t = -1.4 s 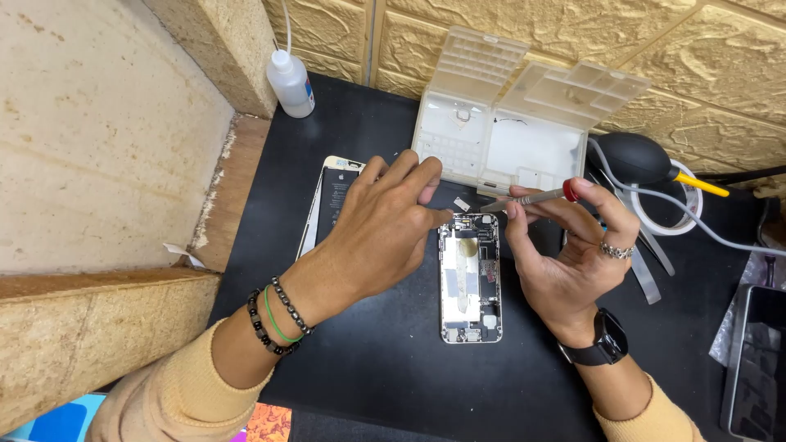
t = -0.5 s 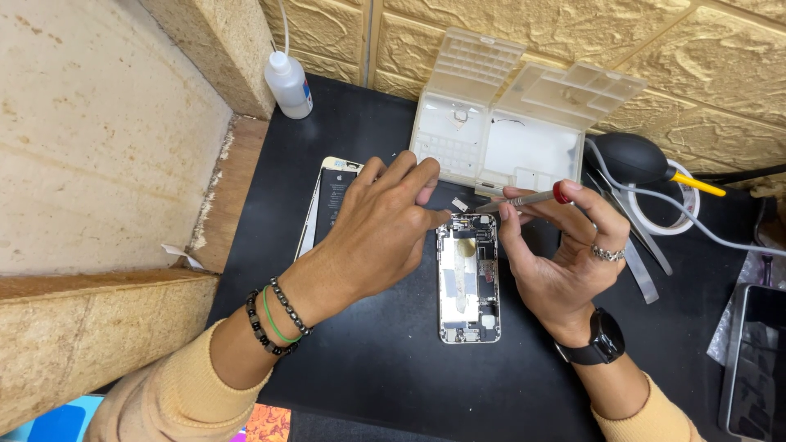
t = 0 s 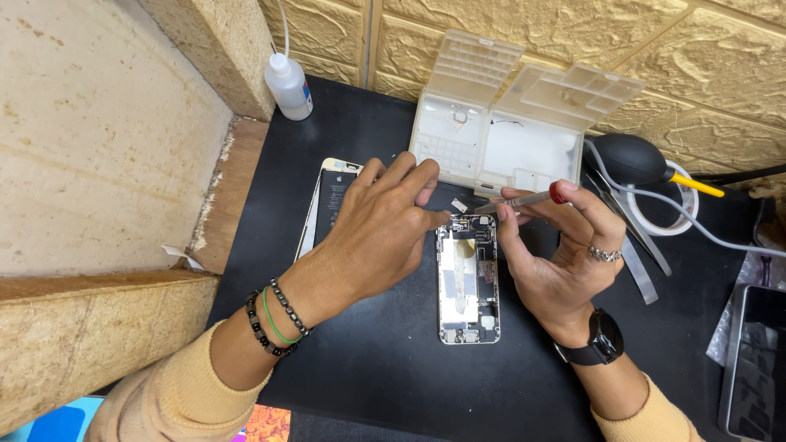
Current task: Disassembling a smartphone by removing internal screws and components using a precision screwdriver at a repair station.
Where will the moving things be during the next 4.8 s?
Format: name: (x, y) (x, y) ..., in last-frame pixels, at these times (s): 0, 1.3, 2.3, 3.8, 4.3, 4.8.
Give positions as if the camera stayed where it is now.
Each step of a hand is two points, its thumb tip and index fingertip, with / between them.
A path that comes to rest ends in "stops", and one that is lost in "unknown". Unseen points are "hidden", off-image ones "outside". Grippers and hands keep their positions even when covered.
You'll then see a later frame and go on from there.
red-capped silver precision screwdriver: (513, 203) (510, 202) (496, 197) stops
right hand: (500, 208)/(564, 196) (496, 206)/(557, 195) (489, 206)/(532, 179) (476, 205)/(522, 182) (469, 212)/(520, 179) (481, 203)/(526, 175)

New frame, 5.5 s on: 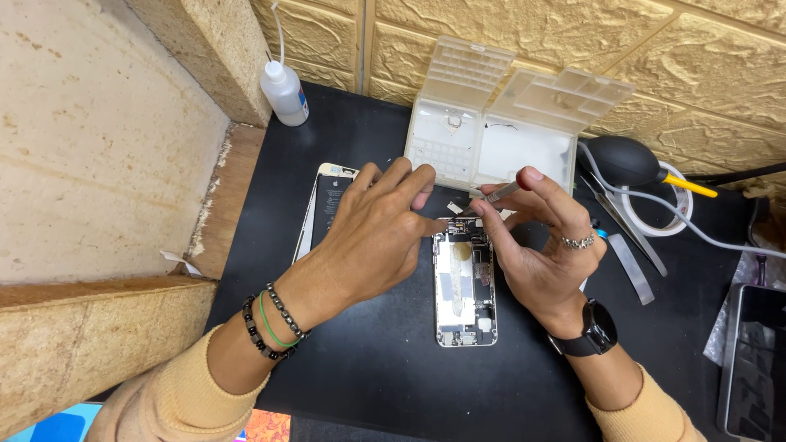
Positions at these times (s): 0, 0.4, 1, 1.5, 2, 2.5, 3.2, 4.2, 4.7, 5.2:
red-capped silver precision screwdriver: (495, 195) (502, 192) (520, 187) (521, 187) (522, 187) (512, 190) (535, 235) (594, 291) (595, 325) (585, 328)
left hand: (416, 228)/(440, 230) (416, 226)/(445, 230) (411, 226)/(447, 234) (416, 222)/(437, 231) (417, 227)/(440, 235) (402, 219)/(435, 218) (407, 230)/(425, 222) (406, 227)/(435, 215) stops
right hand: (475, 205)/(532, 177) (483, 198)/(545, 169) (503, 190)/(575, 156) (504, 189)/(576, 155) (503, 191)/(576, 157) (495, 196)/(559, 152) (527, 234)/(559, 188) (599, 286)/(653, 265) (604, 327)/(662, 308) (582, 336)/(614, 339)

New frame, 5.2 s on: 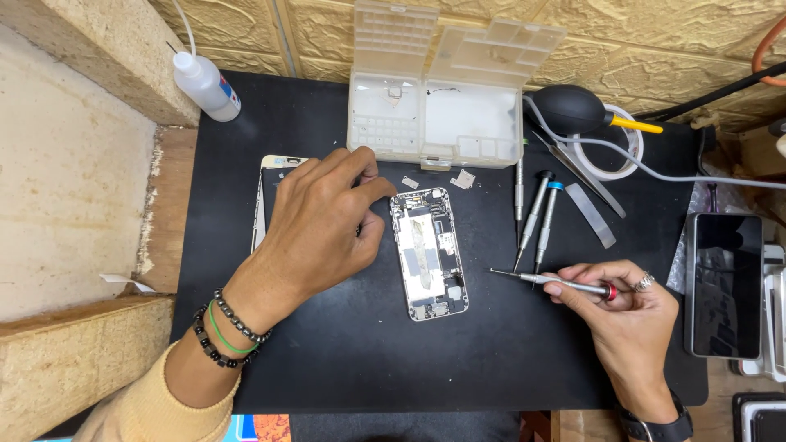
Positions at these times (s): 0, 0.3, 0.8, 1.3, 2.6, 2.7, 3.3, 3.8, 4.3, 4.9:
red-capped silver precision screwdriver: (553, 282) (548, 285) (539, 285) (517, 287) (515, 295) (514, 295) (508, 304) (494, 307) (487, 311) (487, 311)
right hand: (550, 291)/(580, 288) (539, 294)/(568, 288) (529, 296)/(549, 287) (513, 295)/(522, 290) (511, 298)/(534, 291) (508, 298)/(532, 291) (496, 312)/(531, 282) (490, 326)/(530, 279) (485, 329)/(509, 292) (473, 298)/(500, 258)

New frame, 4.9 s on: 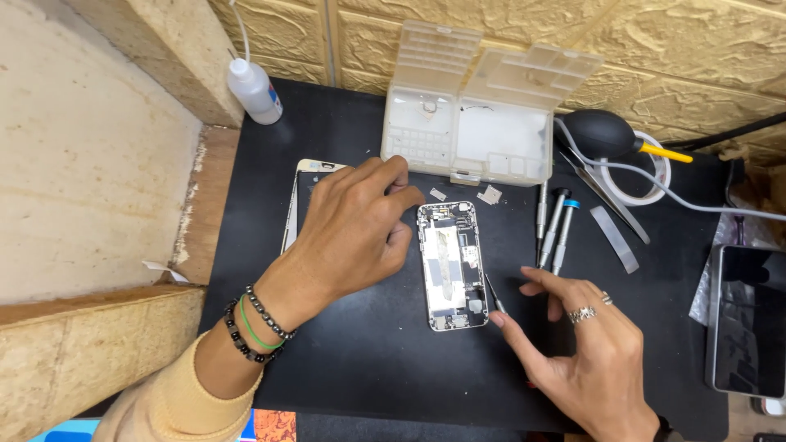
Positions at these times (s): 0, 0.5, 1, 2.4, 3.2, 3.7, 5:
left hand: (387, 223)/(409, 208) (392, 227)/(405, 218) (398, 228)/(401, 223) (396, 229)/(408, 217) (391, 231)/(400, 222) (395, 231)/(400, 223) (394, 226)/(395, 228)
right hand: (496, 311)/(526, 274) (453, 208)/(453, 197) (436, 197)/(434, 192) (434, 212)/(432, 202) (436, 202)/(436, 200) (433, 200)/(438, 201) (438, 195)/(439, 196)

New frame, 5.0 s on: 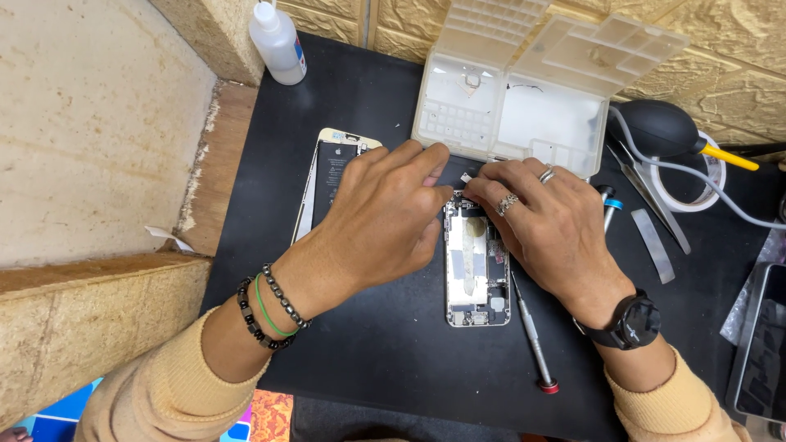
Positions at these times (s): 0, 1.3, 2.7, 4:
left hand: (421, 213)/(422, 215) (423, 212)/(427, 213) (420, 213)/(425, 213) (395, 159)/(428, 157)
right hand: (474, 183)/(475, 184) (473, 202)/(473, 194) (469, 186)/(477, 190) (491, 196)/(492, 184)

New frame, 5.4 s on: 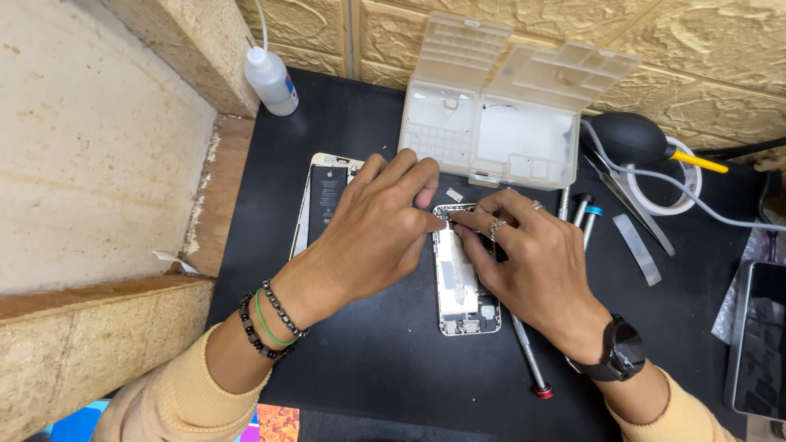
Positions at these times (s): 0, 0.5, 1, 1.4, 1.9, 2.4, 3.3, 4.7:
red-capped silver precision screwdriver: (522, 336) (522, 336) (522, 336) (526, 336) (527, 334) (540, 324) (531, 329) (573, 258)
left hand: (432, 215)/(424, 234) (422, 211)/(428, 231) (429, 222)/(450, 229) (410, 203)/(443, 203) (410, 208)/(442, 208) (420, 225)/(448, 223) (499, 287)/(502, 256) (489, 252)/(499, 245)
right hand: (462, 226)/(457, 213) (532, 260)/(536, 230) (521, 383)/(550, 343) (531, 370)/(550, 349) (538, 354)/(547, 353) (556, 344)/(560, 347) (534, 347)/(531, 338) (578, 260)/(593, 249)

